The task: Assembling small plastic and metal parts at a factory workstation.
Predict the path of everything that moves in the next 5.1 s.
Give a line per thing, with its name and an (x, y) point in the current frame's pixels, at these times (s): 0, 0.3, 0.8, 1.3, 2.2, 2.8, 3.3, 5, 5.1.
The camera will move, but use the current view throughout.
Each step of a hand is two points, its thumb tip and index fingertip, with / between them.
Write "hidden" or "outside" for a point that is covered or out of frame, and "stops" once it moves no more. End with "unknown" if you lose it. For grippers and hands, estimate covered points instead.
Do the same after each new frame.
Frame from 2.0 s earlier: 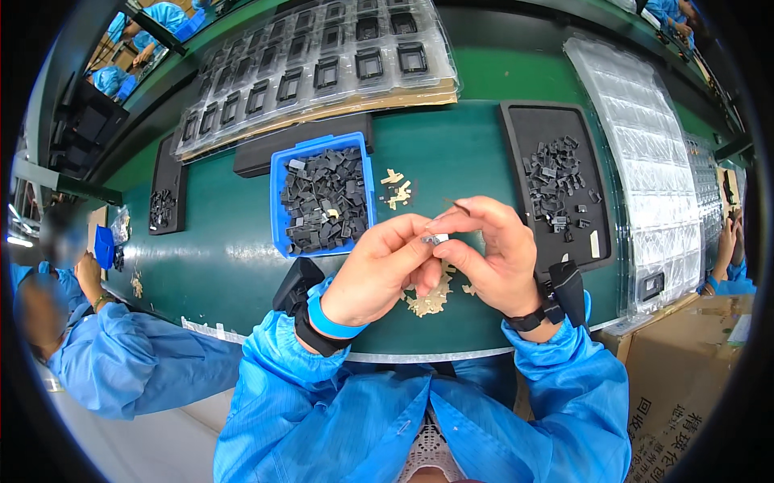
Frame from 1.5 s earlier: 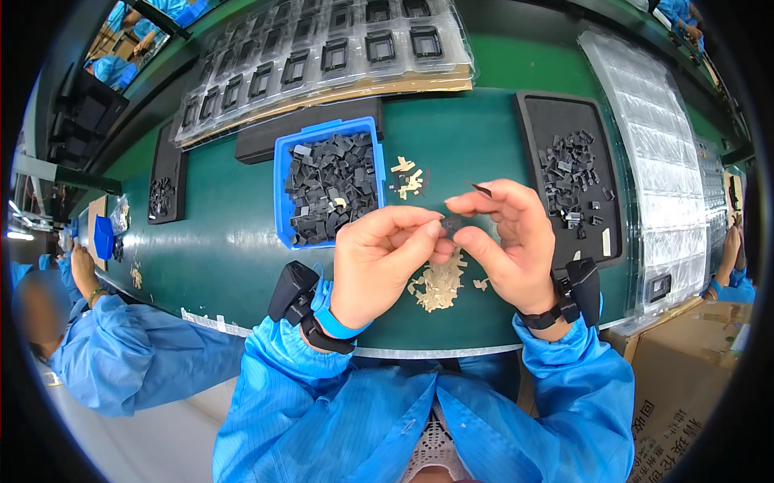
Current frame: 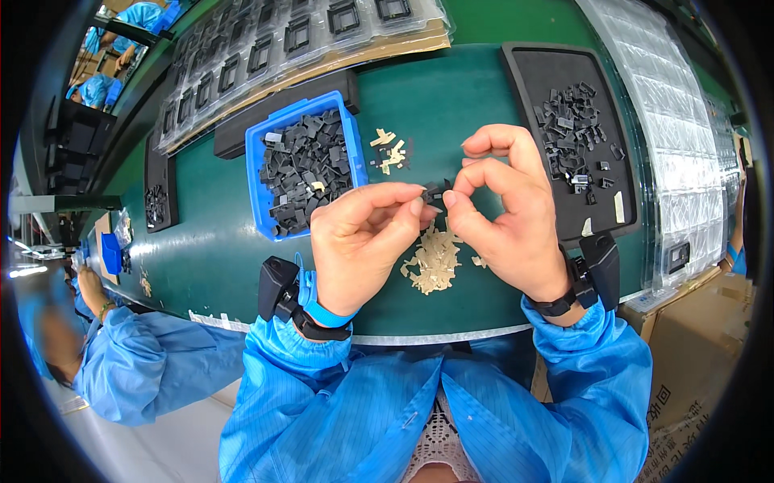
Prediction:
left hand: (414, 205)/(419, 191) (414, 205)/(419, 191) (413, 208)/(419, 194) (415, 210)/(419, 197) (413, 209)/(420, 191) (403, 205)/(415, 190) (403, 209)/(411, 193) (420, 203)/(435, 197) (423, 205)/(436, 196)
right hand: (455, 201)/(467, 195) (454, 201)/(464, 196) (451, 202)/(462, 196) (447, 199)/(464, 195) (442, 200)/(448, 202) (453, 202)/(436, 209) (451, 209)/(435, 214) (449, 182)/(447, 200) (450, 181)/(446, 199)

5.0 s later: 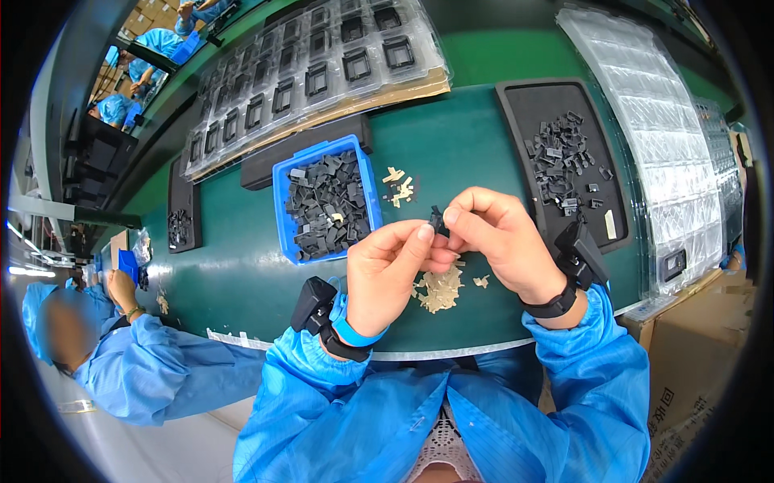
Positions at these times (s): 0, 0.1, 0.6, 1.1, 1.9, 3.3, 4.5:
left hand: (424, 231)/(438, 226) (427, 233)/(438, 225) (431, 235)/(441, 231) (424, 233)/(436, 224) (433, 245)/(429, 220) (449, 239)/(456, 238) (430, 241)/(434, 232)
right hand: (448, 213)/(447, 228) (449, 211)/(446, 228) (444, 213)/(447, 231) (445, 224)/(449, 235) (448, 217)/(445, 237) (436, 189)/(440, 180) (450, 234)/(450, 223)

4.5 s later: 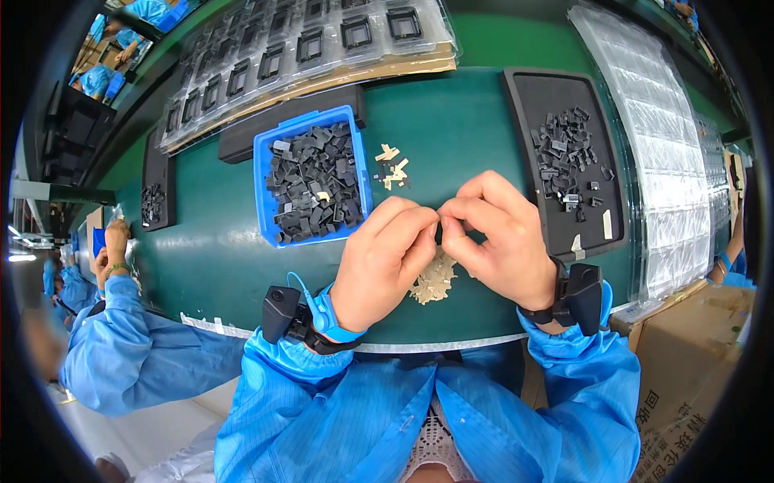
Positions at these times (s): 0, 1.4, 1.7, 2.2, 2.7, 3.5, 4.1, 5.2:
black and amber adhesive flex strip: hidden (441, 233) (446, 246) (465, 260) (470, 259) (473, 195) (468, 193) (465, 186)
left hand: (426, 228)/(432, 219) (423, 223)/(431, 241) (430, 233)/(434, 255) (450, 263)/(447, 246) (455, 272)/(449, 259) (353, 211)/(348, 199) (319, 198)/(319, 195) (351, 212)/(343, 204)
right hand: (449, 222)/(451, 210) (457, 229)/(458, 215) (451, 242)/(450, 226) (453, 251)/(462, 242) (456, 254)/(468, 246) (479, 194)/(489, 195) (474, 193)/(486, 191) (472, 187)/(485, 187)

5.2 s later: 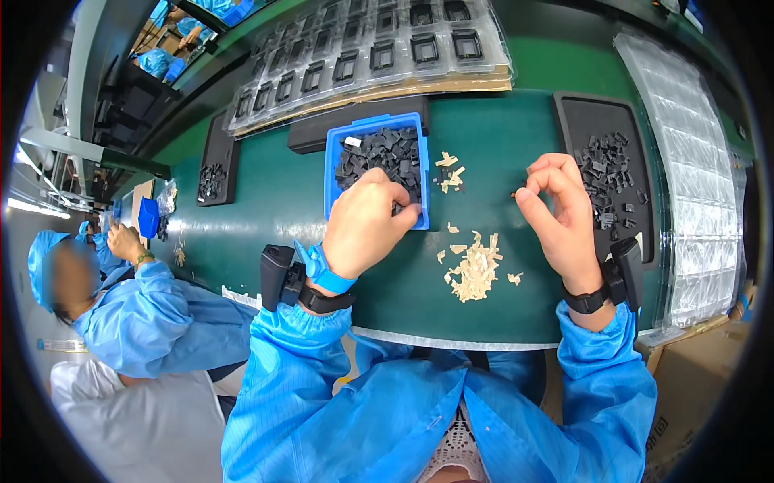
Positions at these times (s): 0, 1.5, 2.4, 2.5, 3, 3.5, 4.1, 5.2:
black and amber adhesive flex strip: (514, 194) (522, 181) (498, 212) (497, 211) (495, 210) (495, 212) hidden hidden
left hand: (408, 209)/(401, 202) (475, 218)/(482, 206) (468, 223)/(473, 211) stops
right hand: (520, 196)/(531, 197) (493, 225)/(517, 185) (501, 225)/(512, 222) (500, 225)/(510, 221) (500, 224)/(510, 221) (500, 225)/(510, 220) (503, 220)/(498, 216) (503, 223)/(494, 229)

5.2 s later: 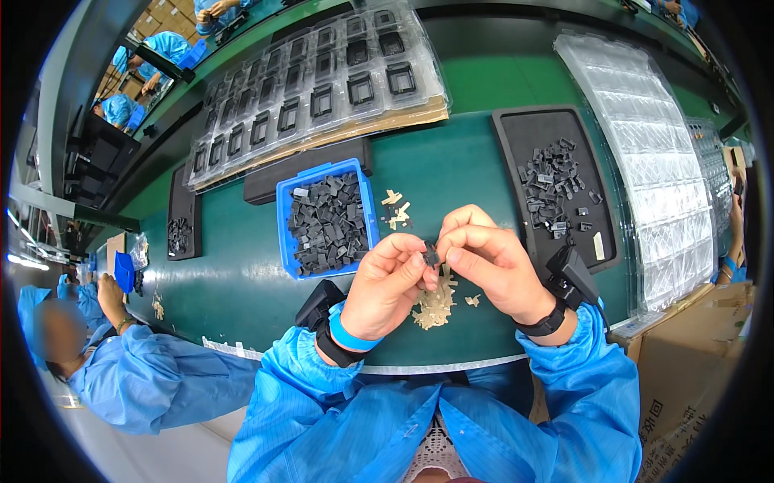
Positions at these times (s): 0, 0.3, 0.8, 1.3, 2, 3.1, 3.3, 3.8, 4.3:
black and amber adhesive flex strip: hidden hidden hidden hidden hidden hidden (409, 209) (431, 207) (433, 248)
left hand: (416, 257)/(423, 248) (422, 261)/(431, 248) (421, 261)/(430, 247) (423, 264)/(428, 249) (425, 265)/(430, 248) (464, 292)/(465, 281) (468, 293)/(467, 286) (457, 278)/(459, 263) (429, 255)/(434, 256)
right hand: (448, 255)/(441, 261) (442, 255)/(444, 255) (439, 258)/(443, 255) (450, 252)/(445, 263) (439, 260)/(439, 281) (481, 204)/(481, 192) (423, 212)/(424, 195) (443, 208)/(453, 208) (439, 247)/(447, 246)

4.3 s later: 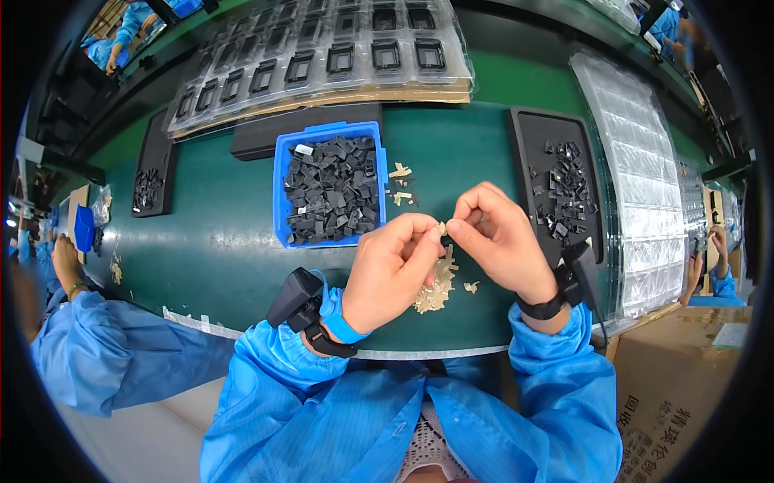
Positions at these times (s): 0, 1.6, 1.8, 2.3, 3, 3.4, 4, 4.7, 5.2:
black and amber adhesive flex strip: (441, 228) (433, 232) (434, 234) (431, 228) (447, 247) (450, 260) (464, 267) (474, 262) (469, 260)
right hand: (448, 228)/(455, 228) (462, 242)/(460, 239) (457, 247)/(456, 234) (458, 260)/(456, 259) (464, 238)/(466, 228) (452, 253)/(454, 241) (462, 271)/(468, 261) (455, 269)/(465, 259) (454, 263)/(463, 256)

